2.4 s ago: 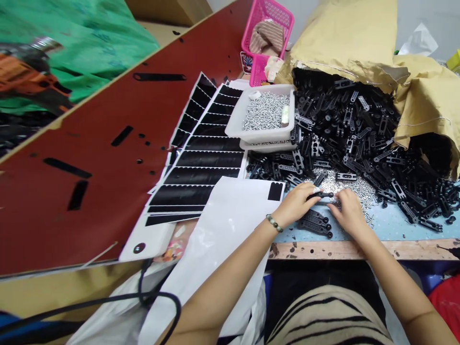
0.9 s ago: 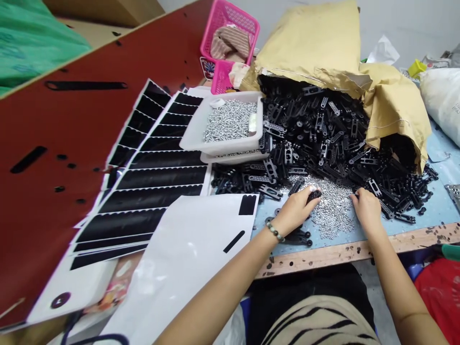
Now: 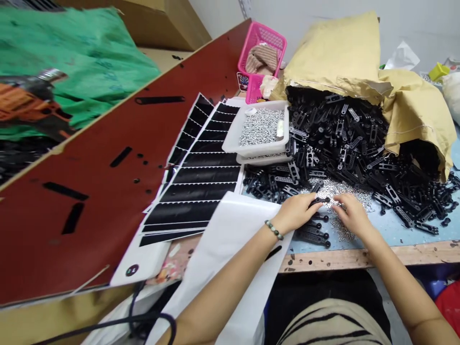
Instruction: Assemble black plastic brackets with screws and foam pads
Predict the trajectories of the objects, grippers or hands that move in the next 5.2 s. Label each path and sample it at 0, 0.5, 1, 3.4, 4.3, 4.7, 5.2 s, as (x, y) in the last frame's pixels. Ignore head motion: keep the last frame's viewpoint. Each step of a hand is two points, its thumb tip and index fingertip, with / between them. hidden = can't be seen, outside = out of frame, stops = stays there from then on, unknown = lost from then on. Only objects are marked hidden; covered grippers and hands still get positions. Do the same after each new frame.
white backing sheet: (219, 273) (219, 273) (219, 273) (203, 222) (215, 227) stops
black plastic bracket: (319, 200) (298, 200) (299, 199) (309, 208) stops
left hand: (323, 205)/(317, 207) (302, 203)/(302, 204) (300, 202)/(306, 200) (275, 192)/(271, 174) (351, 194)/(353, 193) (348, 187)/(351, 187) (317, 218)/(319, 220)
right hand: (332, 206)/(330, 202) (328, 212)/(324, 213) (328, 210)/(329, 211) (345, 240)/(350, 219) (357, 197)/(356, 193) (360, 198)/(357, 197) (321, 211)/(320, 215)

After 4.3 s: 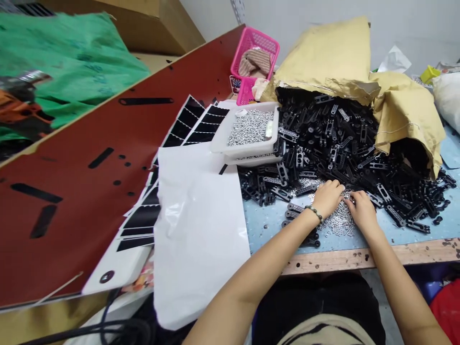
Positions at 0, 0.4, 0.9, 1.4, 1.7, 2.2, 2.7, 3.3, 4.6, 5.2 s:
left hand: (343, 195)/(344, 194) (338, 188)/(341, 188) (306, 220)/(308, 222) (318, 211)/(322, 205) (340, 193)/(341, 197) (310, 184)/(311, 189) (289, 211)/(287, 218) (293, 232)/(299, 230) (309, 238)/(310, 246) (308, 240)/(310, 242)
right hand: (349, 199)/(348, 194) (351, 199)/(348, 198) (311, 213)/(310, 217) (348, 198)/(346, 194) (350, 196)/(346, 197) (333, 205)/(331, 202) (308, 227)/(306, 229) (308, 230)/(306, 234) (350, 226)/(345, 224) (350, 228)/(344, 226)

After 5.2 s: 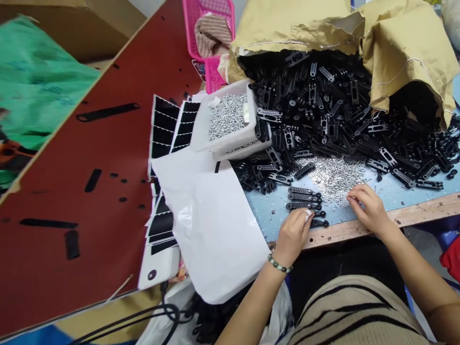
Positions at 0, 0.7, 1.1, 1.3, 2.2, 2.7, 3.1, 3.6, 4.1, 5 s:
green electric screwdriver: hidden hidden hidden hidden hidden hidden hidden (382, 161) (363, 152) (373, 162)
left hand: (312, 217)/(315, 218) (311, 215)/(314, 222) (300, 208)/(304, 195) (300, 197)/(300, 190) (312, 225)/(314, 227) (306, 224)/(307, 226) (310, 233)/(303, 212) (313, 220)/(299, 186) (312, 218)/(300, 187) (312, 215)/(301, 188)
right hand: (351, 200)/(345, 198) (352, 201)/(346, 200) (354, 199)/(348, 198) (350, 202)/(344, 202) (372, 220)/(367, 218) unknown

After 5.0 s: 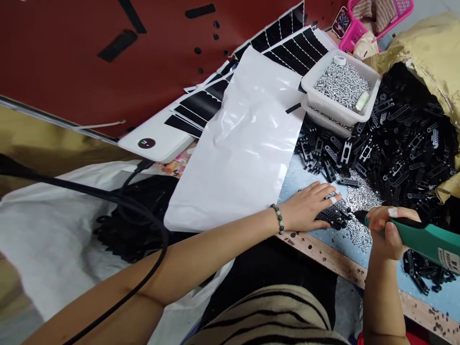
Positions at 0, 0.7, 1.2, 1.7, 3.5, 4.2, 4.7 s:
white backing sheet: (241, 149) (241, 149) (241, 149) (241, 149) (241, 149) (234, 178) (213, 244)
green electric screwdriver: (420, 239) (416, 243) (405, 247) (402, 228) (444, 284) hidden hidden
black foam pad strip: (293, 108) (293, 108) (293, 108) (293, 108) (293, 108) (293, 108) (277, 177)
right hand: (386, 223)/(390, 218) (380, 229)/(382, 223) (373, 233)/(376, 226) (366, 220)/(369, 213) (426, 265)/(422, 242) (387, 239)/(392, 227) (278, 180)/(281, 173)

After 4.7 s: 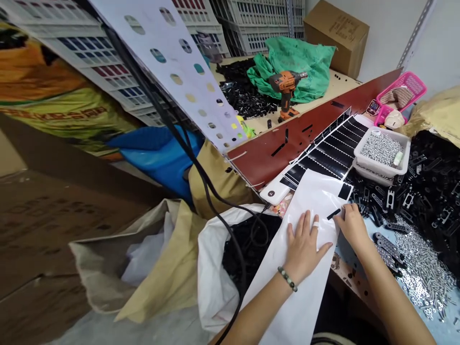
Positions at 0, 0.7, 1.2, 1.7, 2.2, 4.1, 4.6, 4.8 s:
white backing sheet: (298, 264) (309, 244) (309, 244) (309, 244) (307, 255) hidden (64, 301) (48, 306)
black foam pad strip: (334, 214) (389, 249) (383, 249) (385, 252) hidden hidden hidden hidden
left hand: (328, 242)/(319, 217) (351, 252)/(360, 238) (365, 267)/(377, 257) (368, 268)/(381, 258) (322, 214)/(306, 188) unknown
right hand: (338, 215)/(340, 210) (398, 250)/(401, 244) (383, 254)/(382, 259) (383, 256)/(387, 258) (350, 209)/(351, 199) unknown

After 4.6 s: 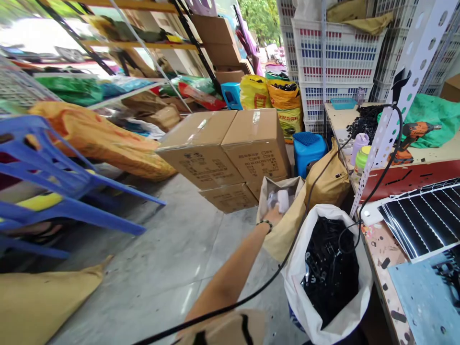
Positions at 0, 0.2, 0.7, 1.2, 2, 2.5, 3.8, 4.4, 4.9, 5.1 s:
left hand: (297, 202)/(295, 194) (302, 227)/(297, 234) outside outside outside outside outside outside outside outside

